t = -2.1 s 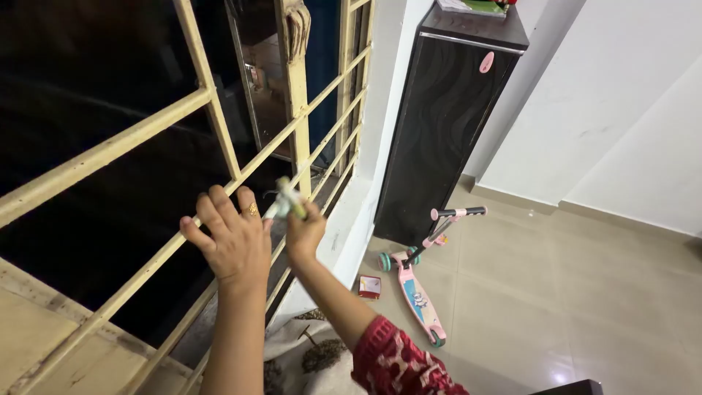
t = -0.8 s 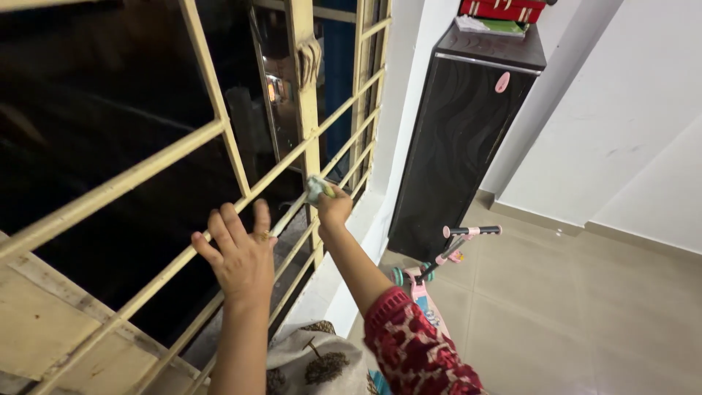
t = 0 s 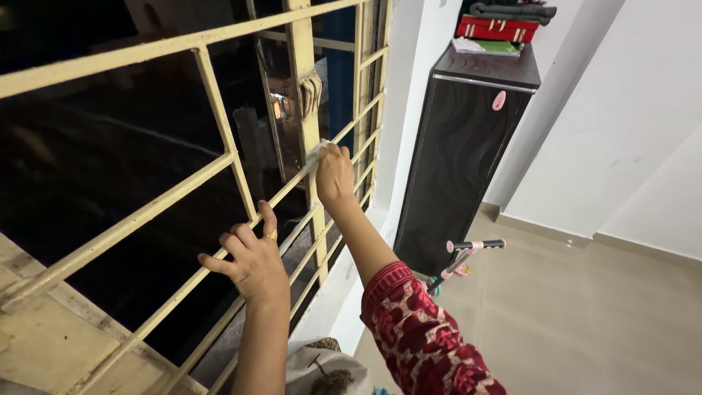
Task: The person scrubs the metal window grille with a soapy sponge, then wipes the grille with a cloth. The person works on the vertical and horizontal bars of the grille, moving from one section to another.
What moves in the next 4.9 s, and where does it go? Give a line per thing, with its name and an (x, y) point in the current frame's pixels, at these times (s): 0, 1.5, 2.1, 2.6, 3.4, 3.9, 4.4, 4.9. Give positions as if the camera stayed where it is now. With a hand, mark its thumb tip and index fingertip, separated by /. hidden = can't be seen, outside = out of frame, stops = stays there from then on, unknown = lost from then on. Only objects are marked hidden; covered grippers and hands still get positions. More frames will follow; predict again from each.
soapy green sponge: (322, 149) (301, 110) (309, 107) (299, 114) (291, 118) (296, 110) (289, 101) (288, 105)
left hand: (249, 248)/(260, 202) (282, 184)/(271, 168) (250, 120)/(234, 72) (246, 119)/(233, 69) (245, 118)/(229, 70) (251, 118)/(238, 81) (251, 127)/(231, 81) (239, 119)/(227, 90)
right hand: (325, 164)/(318, 158) (305, 125)/(297, 109) (317, 116)/(307, 103) (312, 121)/(301, 108) (301, 119)/(296, 112) (308, 117)/(304, 113) (300, 114)/(298, 107) (305, 111)/(301, 107)

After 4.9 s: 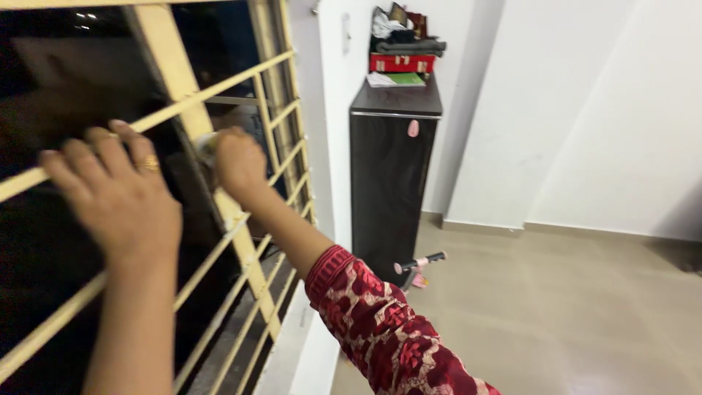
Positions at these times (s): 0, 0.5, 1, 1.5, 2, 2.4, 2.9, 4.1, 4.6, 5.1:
soapy green sponge: (208, 147) (225, 151) (214, 161) (224, 133) (221, 130) (220, 139) (281, 214) (235, 199) (249, 202) (241, 252)
left hand: (134, 170)/(114, 139) (138, 164)/(125, 125) (141, 173)/(126, 129) (142, 174)/(134, 138) (141, 169)/(135, 136) (134, 170)/(126, 136) (159, 219)/(138, 171) (196, 277)/(175, 279) (197, 279)/(178, 277) (197, 278)/(176, 271)
right hand: (228, 151)/(224, 148) (237, 149)/(228, 144) (227, 174)/(215, 166) (212, 163)/(212, 123) (216, 163)/(213, 126) (215, 174)/(209, 134) (283, 239)/(283, 204) (230, 227)/(227, 183) (240, 237)/(247, 194) (255, 265)/(238, 240)

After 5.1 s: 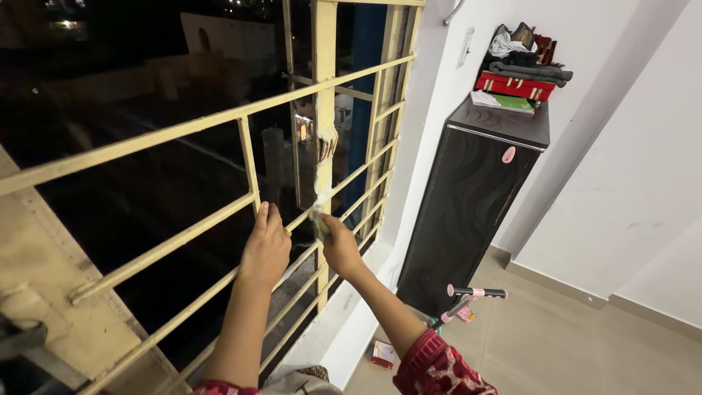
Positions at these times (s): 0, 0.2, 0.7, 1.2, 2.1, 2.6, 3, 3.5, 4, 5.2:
soapy green sponge: (319, 223) (312, 241) (274, 167) (253, 191) (245, 195) (245, 194) (253, 188) (251, 198) (256, 218) (261, 237)
left hand: (285, 234)/(271, 225) (282, 234)/(277, 222) (215, 200)/(200, 199) (223, 209)/(204, 210) (228, 202)/(205, 201) (219, 198)/(198, 189) (221, 185)/(206, 180) (219, 190)/(199, 179) (214, 191)/(192, 178) (213, 185)/(201, 184)
right hand: (328, 236)/(319, 212) (328, 245)/(326, 228) (273, 168)/(277, 157) (265, 201)/(263, 190) (261, 199)/(258, 188) (262, 202)/(260, 191) (269, 194)/(267, 183) (266, 199)/(263, 188) (270, 223)/(267, 212) (270, 243)/(272, 239)

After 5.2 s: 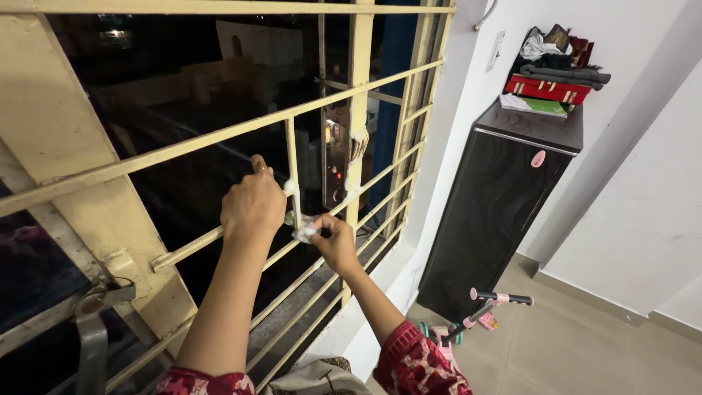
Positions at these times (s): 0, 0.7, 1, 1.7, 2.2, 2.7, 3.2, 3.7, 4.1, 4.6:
soapy green sponge: (301, 227) (297, 224) (302, 196) (318, 227) (327, 224) (326, 234) (343, 212) (340, 218) (363, 203) (352, 213)
left hand: (270, 173)/(257, 172) (263, 169)/(247, 163) (269, 172)/(250, 160) (271, 170)/(254, 158) (273, 171)/(257, 161) (311, 238)/(319, 215) (310, 242)/(305, 235) (323, 226)/(321, 218) (330, 217)/(316, 229) (329, 217)/(317, 232)
right hand: (308, 233)/(311, 229) (308, 232)/(311, 228) (306, 203)/(309, 199) (313, 248)/(309, 232) (329, 249)/(316, 226) (310, 241)/(311, 230) (346, 218)/(346, 210) (346, 226)/(351, 220) (369, 198)/(371, 194) (357, 211)/(359, 204)

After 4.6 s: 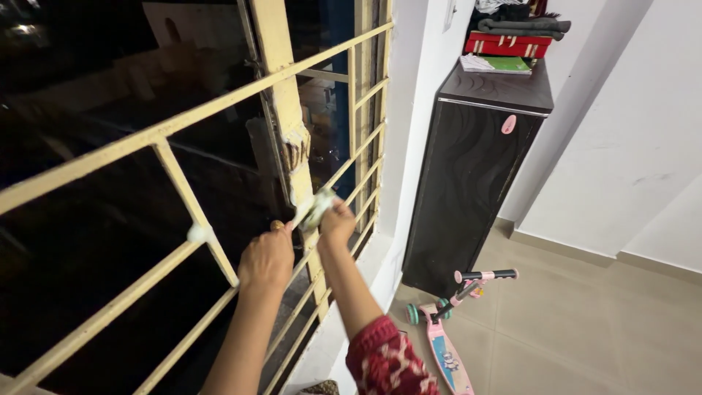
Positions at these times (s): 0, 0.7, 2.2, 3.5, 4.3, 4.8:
soapy green sponge: (318, 210) (324, 195) (302, 225) (316, 251) (321, 246) (328, 238)
left hand: (290, 224)/(278, 242) (289, 224)/(277, 242) (290, 213)/(273, 221) (300, 272)/(286, 272) (297, 270)/(292, 277) (296, 270)/(292, 275)
right hand: (323, 206)/(324, 198) (331, 197)/(332, 185) (302, 232)/(303, 222) (319, 260)/(324, 249) (323, 253)/(326, 240) (327, 245)/(330, 231)

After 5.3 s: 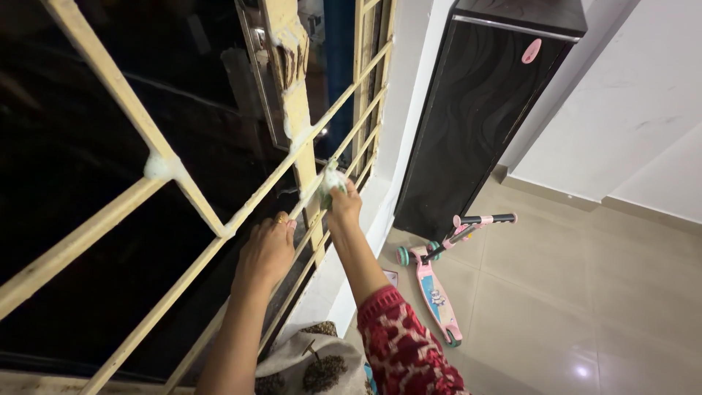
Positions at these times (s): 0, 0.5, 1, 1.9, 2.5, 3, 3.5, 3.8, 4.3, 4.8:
soapy green sponge: (332, 183) (331, 186) (334, 192) (336, 173) (318, 206) (281, 249) (283, 251) (240, 344) (237, 335) (231, 345)
left hand: (292, 222)/(287, 226) (292, 222)/(285, 228) (297, 225)/(291, 228) (293, 224)/(287, 232) (265, 237)/(256, 220) (238, 273)/(228, 261) (237, 268)/(229, 251) (201, 288)/(220, 266) (175, 290)/(216, 268) (197, 315)/(215, 282)
right hand: (332, 191)/(336, 177) (330, 191)/(333, 175) (332, 198)/(334, 182) (337, 179)/(337, 166) (320, 214)/(322, 202) (299, 266)/(283, 248) (293, 276)/(276, 254) (253, 381)/(237, 357) (249, 349)/(248, 332) (227, 361)/(224, 344)

